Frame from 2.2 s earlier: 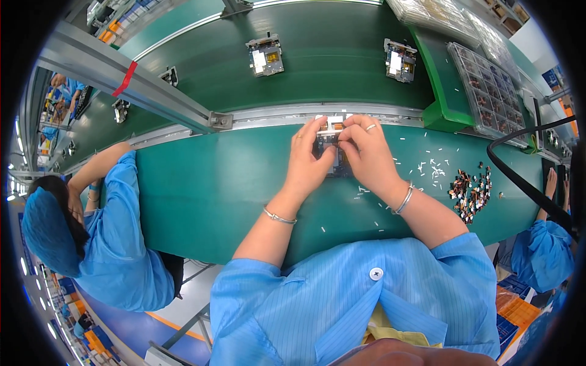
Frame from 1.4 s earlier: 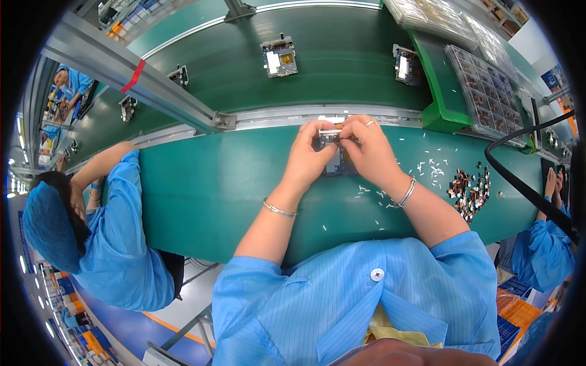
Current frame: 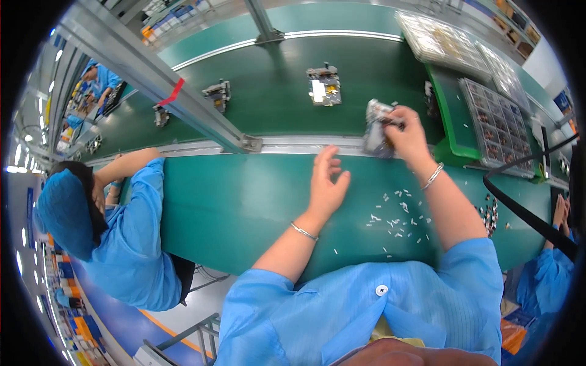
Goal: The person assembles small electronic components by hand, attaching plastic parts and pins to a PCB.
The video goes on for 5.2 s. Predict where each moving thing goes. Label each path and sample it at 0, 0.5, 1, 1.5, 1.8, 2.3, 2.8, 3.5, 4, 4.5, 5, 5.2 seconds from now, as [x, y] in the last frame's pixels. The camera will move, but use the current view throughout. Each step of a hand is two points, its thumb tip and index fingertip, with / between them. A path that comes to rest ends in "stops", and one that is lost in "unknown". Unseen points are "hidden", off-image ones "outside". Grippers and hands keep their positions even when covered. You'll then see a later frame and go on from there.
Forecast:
metal and plastic PCB assembly: [382, 128] [418, 109] [418, 109] [418, 109] [418, 109] [418, 109] [418, 109] [418, 109] [418, 109] [418, 109] hidden hidden
metal and plastic PCB assembly: [324, 86] [324, 86] [343, 97] [354, 187] [353, 194] [361, 188] [359, 183] [361, 185] [362, 187] [362, 188] [364, 185] [364, 181]
left hand: [346, 175]/[336, 148] [358, 174]/[357, 156] [354, 163]/[344, 143] [313, 148]/[303, 138] [319, 152]/[318, 147] [358, 173]/[357, 165] [360, 176]/[360, 169] [360, 175]/[359, 168] [360, 175]/[360, 169] [360, 174]/[360, 168] [362, 166]/[362, 159] [358, 165]/[357, 159]
right hand: [389, 128]/[392, 116] [365, 115]/[360, 98] [352, 108]/[357, 115] [363, 193]/[369, 196] [361, 203]/[367, 205] [370, 200]/[378, 206] [375, 206]/[384, 210] [375, 205]/[384, 208] [376, 204]/[384, 208] [376, 203]/[384, 208] [382, 184]/[389, 196] [375, 181]/[380, 186]

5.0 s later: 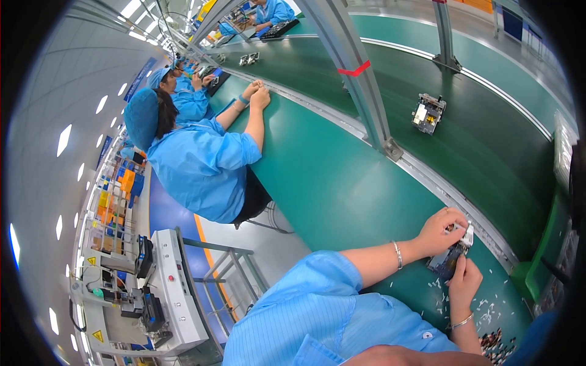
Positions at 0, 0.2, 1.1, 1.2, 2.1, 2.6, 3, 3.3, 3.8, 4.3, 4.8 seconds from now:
metal and plastic PCB assembly: [451, 250] [453, 246] [461, 260] stops
small flex cable connector: hidden hidden [514, 335] [514, 321] [457, 291] [457, 291] [455, 292] [450, 297] [462, 265] hidden hidden
left hand: [460, 233]/[464, 227] [458, 230]/[461, 224] [452, 233]/[460, 225] [456, 245]/[463, 237] [453, 290]/[452, 291] [454, 289]/[453, 291] [451, 292]/[451, 293] [447, 295]/[446, 298] [447, 266]/[467, 236] [448, 264]/[464, 235] [451, 259]/[465, 242]
right hand: [463, 259]/[460, 273] [460, 252]/[460, 260] [515, 334]/[516, 336] [514, 321]/[515, 320] [455, 298]/[459, 298] [458, 297]/[462, 297] [474, 299]/[477, 300] [449, 302]/[457, 297] [465, 271]/[467, 268] [460, 266]/[465, 264] [463, 267]/[471, 256]

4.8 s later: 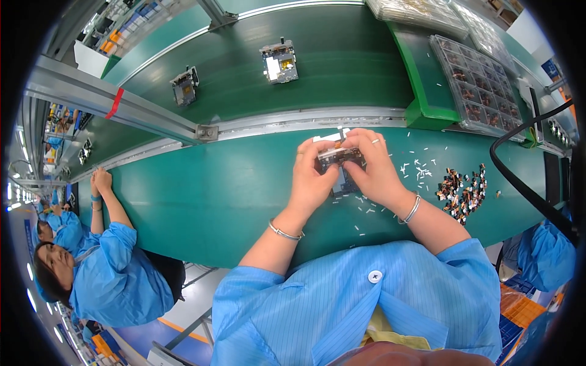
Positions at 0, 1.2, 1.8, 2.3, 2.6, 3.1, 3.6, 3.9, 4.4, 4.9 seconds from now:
metal and plastic PCB assembly: [340, 162] [385, 64] stops
metal and plastic PCB assembly: [279, 62] [303, 53] [305, 114] [296, 156] [296, 156] [296, 156] [296, 156] [296, 156] [348, 163] [348, 164]
small flex cable connector: hidden hidden [482, 168] [461, 156] [394, 176] [370, 178] [374, 183] [375, 193] [359, 170] hidden
left hand: [333, 166]/[331, 143] [318, 82]/[294, 59] [304, 140]/[287, 100] [353, 187]/[355, 161] [385, 190]/[388, 177] [365, 185]/[366, 182] [362, 191]/[364, 196] [342, 199]/[343, 192] [351, 181]/[336, 137] [345, 176]/[339, 143]
right hand: [350, 163]/[346, 148] [369, 119]/[362, 112] [484, 170]/[485, 168] [463, 157]/[463, 156] [400, 175]/[397, 175] [371, 180]/[374, 184] [383, 187]/[380, 178] [374, 197]/[373, 189] [366, 175]/[368, 167] [360, 168]/[361, 163]

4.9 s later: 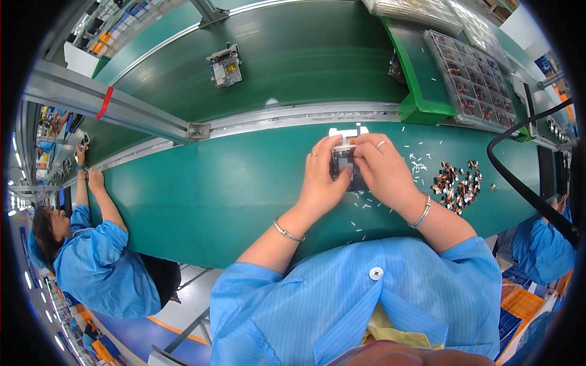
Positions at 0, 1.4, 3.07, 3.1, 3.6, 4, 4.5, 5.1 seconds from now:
metal and plastic PCB assembly: [348, 157] [353, 136] [393, 69] stops
metal and plastic PCB assembly: [225, 67] [225, 67] [225, 67] [225, 67] [225, 67] [225, 67] [225, 67] [305, 151]
small flex cable connector: hidden hidden [448, 163] [439, 168] [384, 178] [375, 182] [379, 191] [313, 148]
left hand: [344, 170]/[338, 137] [347, 159]/[328, 126] [359, 187]/[355, 171] [370, 191]/[371, 183] [372, 186]/[372, 186] [369, 189]/[374, 183] [367, 190]/[373, 197] [308, 162]/[299, 119]
right hand: [360, 162]/[361, 156] [359, 135]/[359, 121] [452, 168]/[453, 162] [440, 171]/[440, 166] [387, 178]/[388, 174] [377, 186]/[378, 185] [380, 194]/[378, 186] [318, 153]/[320, 147]

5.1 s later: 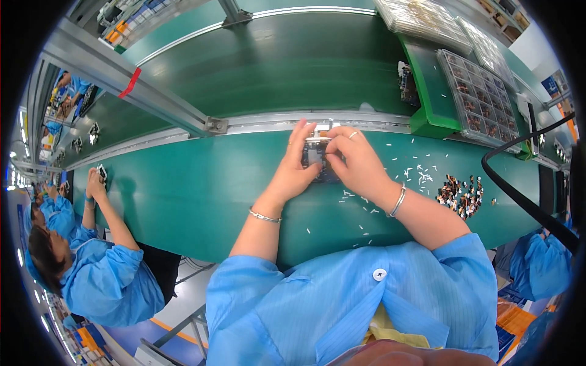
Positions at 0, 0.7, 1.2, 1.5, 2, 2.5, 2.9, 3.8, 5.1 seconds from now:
metal and plastic PCB assembly: [321, 153] [319, 153] [320, 151] [323, 152] [323, 152] [323, 152] [325, 151] [328, 149] [363, 67]
left hand: [319, 166]/[314, 124] [321, 156]/[316, 126] [321, 153]/[319, 132] [325, 154]/[322, 130] [323, 156]/[319, 127] [326, 154]/[323, 130] [328, 153]/[325, 132] [325, 151]/[324, 136] [317, 152]/[315, 129]
right hand: [330, 157]/[333, 152] [330, 151]/[332, 146] [331, 153]/[332, 145] [334, 149]/[333, 143] [334, 147]/[335, 144] [335, 150]/[336, 145] [339, 146]/[338, 141] [337, 151]/[337, 135] [340, 149]/[333, 135]

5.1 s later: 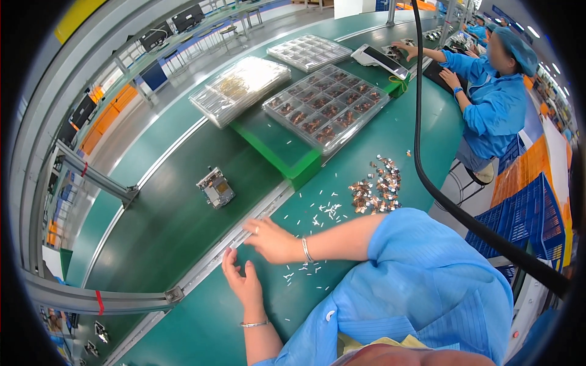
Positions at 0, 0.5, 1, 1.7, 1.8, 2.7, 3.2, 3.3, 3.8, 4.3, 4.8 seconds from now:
left hand: [248, 264]/[234, 250] [248, 261]/[240, 252] outside outside outside outside outside/[196, 328] outside/[200, 329] outside/[205, 326] stops
right hand: [262, 247]/[250, 242] [268, 252]/[254, 244] [259, 236]/[248, 225] [245, 211]/[240, 199] [244, 210]/[240, 198] [250, 211]/[245, 200] [251, 217]/[245, 208] stops

